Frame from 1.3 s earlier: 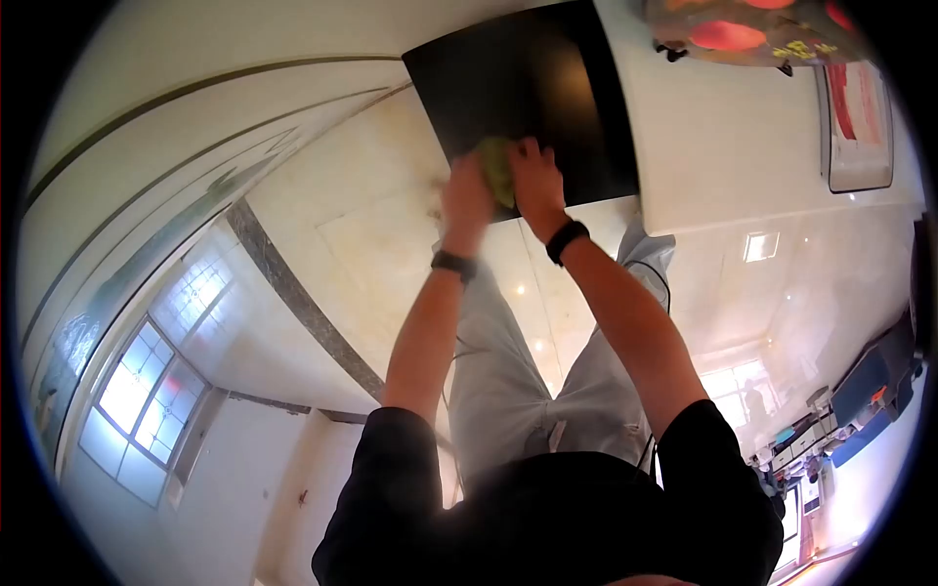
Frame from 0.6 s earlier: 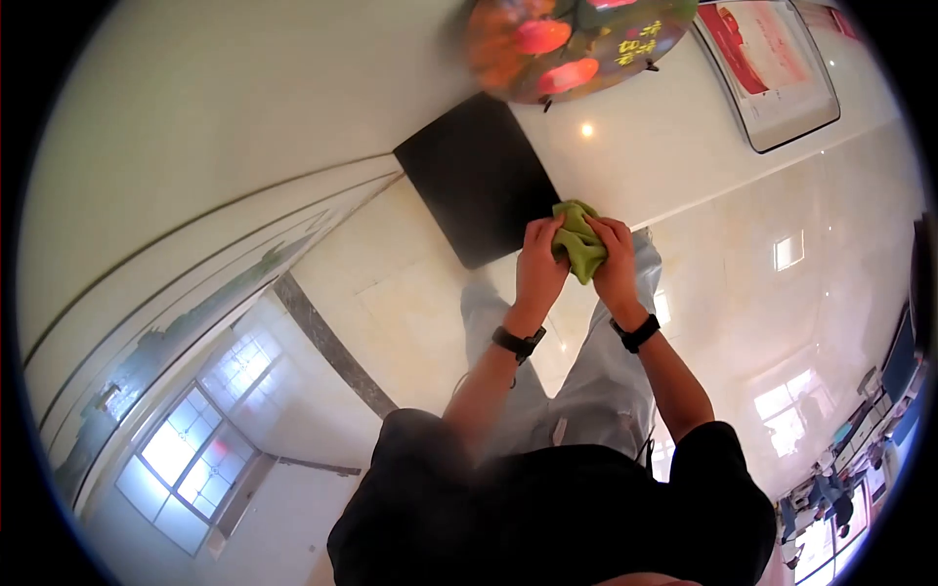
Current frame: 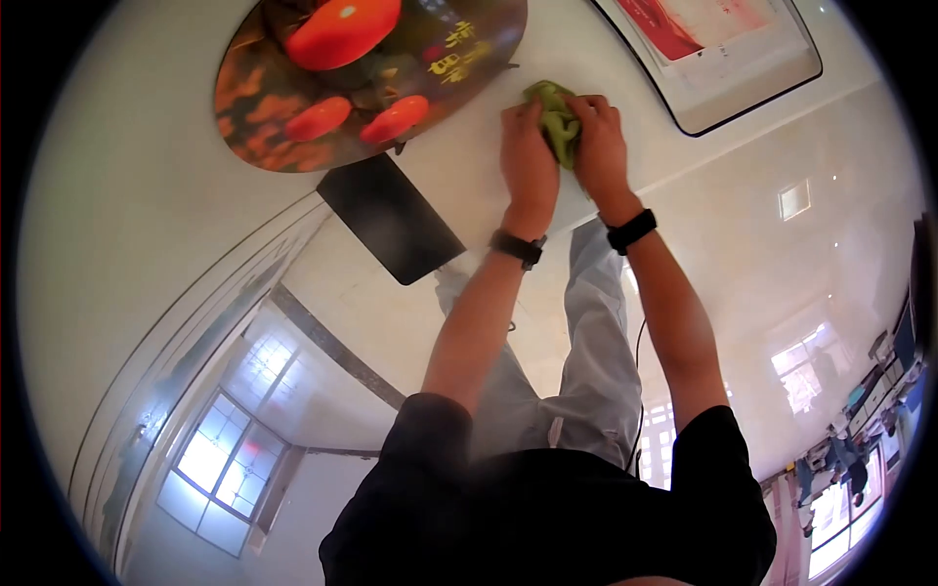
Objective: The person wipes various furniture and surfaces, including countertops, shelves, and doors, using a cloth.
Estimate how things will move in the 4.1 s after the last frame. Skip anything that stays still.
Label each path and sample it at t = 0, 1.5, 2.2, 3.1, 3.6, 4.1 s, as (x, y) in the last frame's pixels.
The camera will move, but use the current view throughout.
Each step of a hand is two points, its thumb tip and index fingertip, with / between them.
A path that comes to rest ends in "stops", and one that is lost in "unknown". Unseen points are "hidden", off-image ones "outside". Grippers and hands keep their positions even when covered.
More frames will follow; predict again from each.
green cleaning cloth: (555, 122) (532, 211) (513, 221) hidden hidden hidden
left hand: (544, 128)/(540, 103) (522, 220)/(518, 199) (496, 222)/(498, 227) unknown
right hand: (579, 132)/(565, 97) (545, 207)/(537, 189) (518, 217)/(511, 202) unknown

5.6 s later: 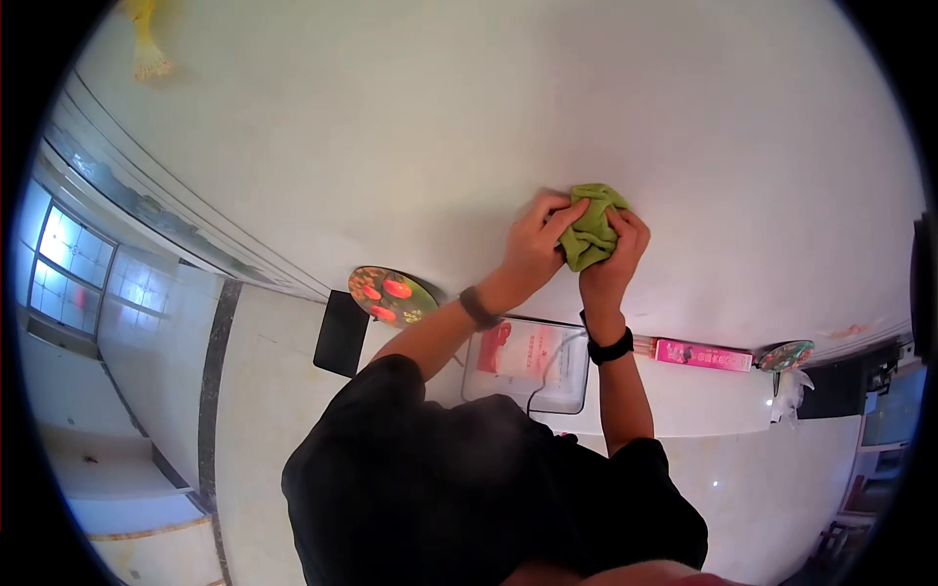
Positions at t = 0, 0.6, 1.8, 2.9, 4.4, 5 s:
green cleaning cloth: (591, 224) (401, 212) (445, 212) (616, 427) (613, 406) (649, 378)
left hand: (574, 232)/(586, 202) (391, 221)/(391, 195) (429, 214)/(425, 192) (606, 426)/(611, 418) (601, 406)/(602, 399) (640, 369)/(638, 369)
right hand: (589, 232)/(608, 209) (412, 222)/(409, 198) (463, 217)/(456, 191) (627, 431)/(628, 417) (613, 411)/(613, 398) (649, 379)/(651, 369)

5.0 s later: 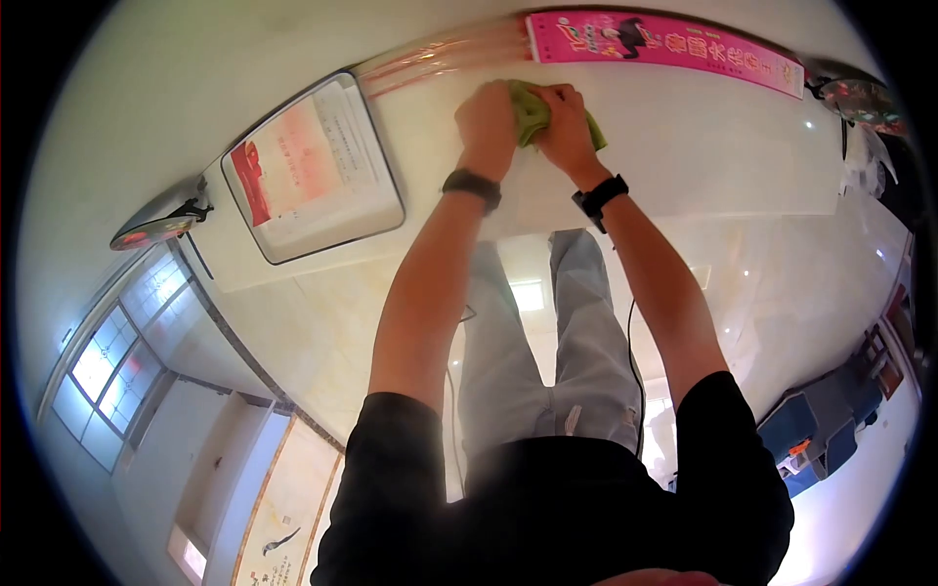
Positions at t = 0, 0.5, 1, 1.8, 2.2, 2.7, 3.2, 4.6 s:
green cleaning cloth: (532, 113) (639, 187) (598, 179) (533, 202) (441, 126) (496, 230) (508, 249) hidden
left hand: (501, 98)/(500, 98) (618, 174)/(618, 166) (573, 174)/(572, 160) (506, 199)/(508, 186) (411, 126)/(416, 117) (474, 220)/(476, 225) (459, 239)/(466, 208) unknown
right hand: (527, 119)/(523, 93) (641, 198)/(643, 168) (605, 187)/(600, 159) (542, 208)/(534, 179) (454, 131)/(440, 102) (496, 234)/(498, 214) (502, 269)/(534, 227) unknown

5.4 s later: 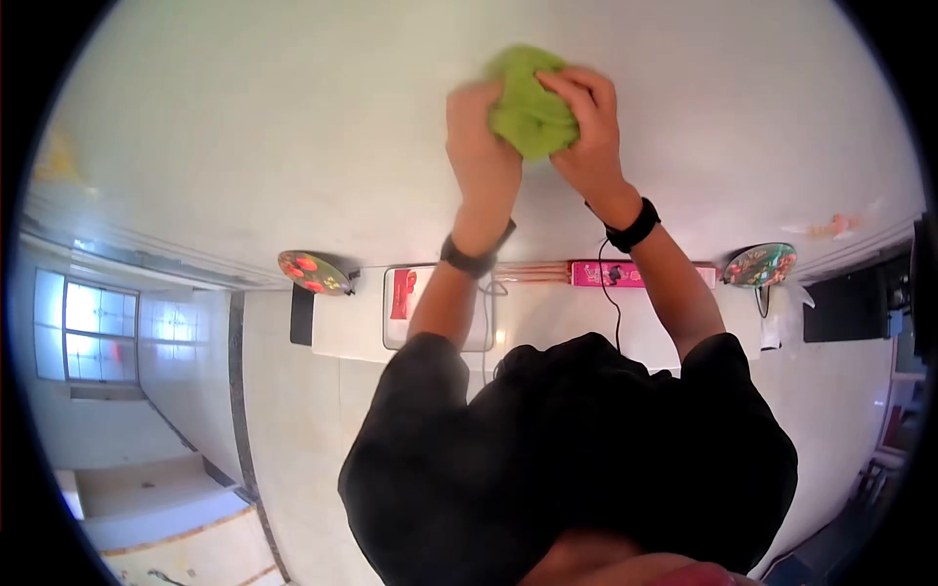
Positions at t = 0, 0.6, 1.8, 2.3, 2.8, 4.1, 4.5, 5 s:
green cleaning cloth: (531, 103) (562, 208) (605, 246) (678, 343) (657, 348) (660, 342) (688, 308) (680, 357)
left hand: (508, 108)/(501, 83) (542, 212)/(547, 194) (593, 253)/(597, 235) (671, 356)/(672, 327) (643, 354)/(643, 343) (645, 349)/(648, 336) (677, 308)/(680, 301) (670, 362)/(673, 350)
right hand: (549, 120)/(543, 77) (575, 220)/(570, 192) (609, 252)/(612, 234) (684, 349)/(682, 333) (658, 357)/(655, 343) (660, 347)/(658, 333) (689, 315)/(688, 297) (678, 365)/(682, 350)

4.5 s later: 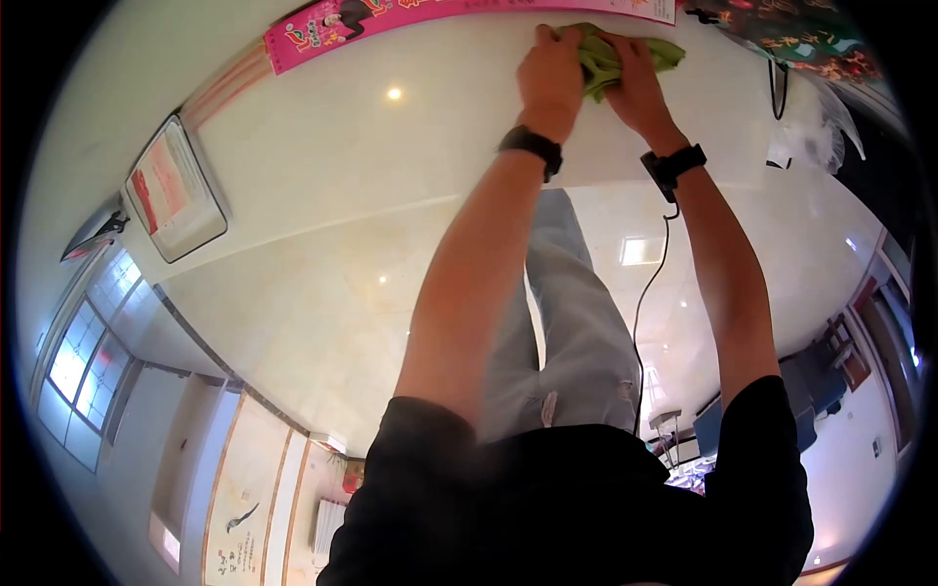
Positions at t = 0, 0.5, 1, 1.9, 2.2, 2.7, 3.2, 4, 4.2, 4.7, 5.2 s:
green cleaning cloth: (601, 60) (580, 177) (620, 127) (685, 234) (721, 271) hidden hidden hidden hidden hidden hidden
left hand: (567, 58)/(574, 41) (554, 187)/(561, 158) (589, 134)/(593, 109) (692, 214)/(683, 217) (716, 263)/(714, 243) unknown
right hand: (604, 76)/(599, 33) (577, 192)/(586, 160) (617, 145)/(622, 108) (678, 230)/(678, 208) (725, 270)/(727, 248) unknown

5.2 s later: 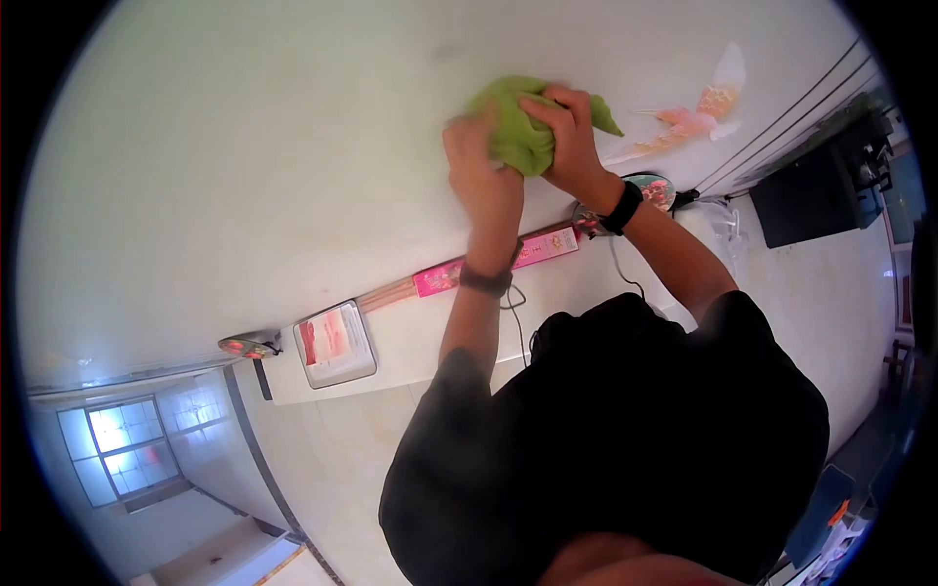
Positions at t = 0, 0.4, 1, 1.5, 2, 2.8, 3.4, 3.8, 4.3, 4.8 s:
green cleaning cloth: (523, 125) (600, 148) (702, 110) (746, 133) (777, 268) (851, 293) (887, 227) (871, 210) (879, 207) (885, 205)
left hand: (502, 141)/(494, 107) (573, 166)/(586, 133) (679, 123)/(702, 95) (737, 142)/(745, 119) (766, 275)/(768, 254) (844, 298)/(850, 280) (885, 239)/(886, 218) (867, 215)/(867, 203) (877, 208)/(876, 200) (883, 208)/(882, 201)
right hand: (513, 137)/(520, 100) (590, 162)/(604, 129) (687, 121)/(710, 96) (741, 140)/(751, 121) (783, 274)/(780, 258) (851, 303)/(855, 285) (887, 236)/(891, 221) (872, 218)/(875, 202) (880, 214)/(880, 200) (887, 211)/(885, 198)

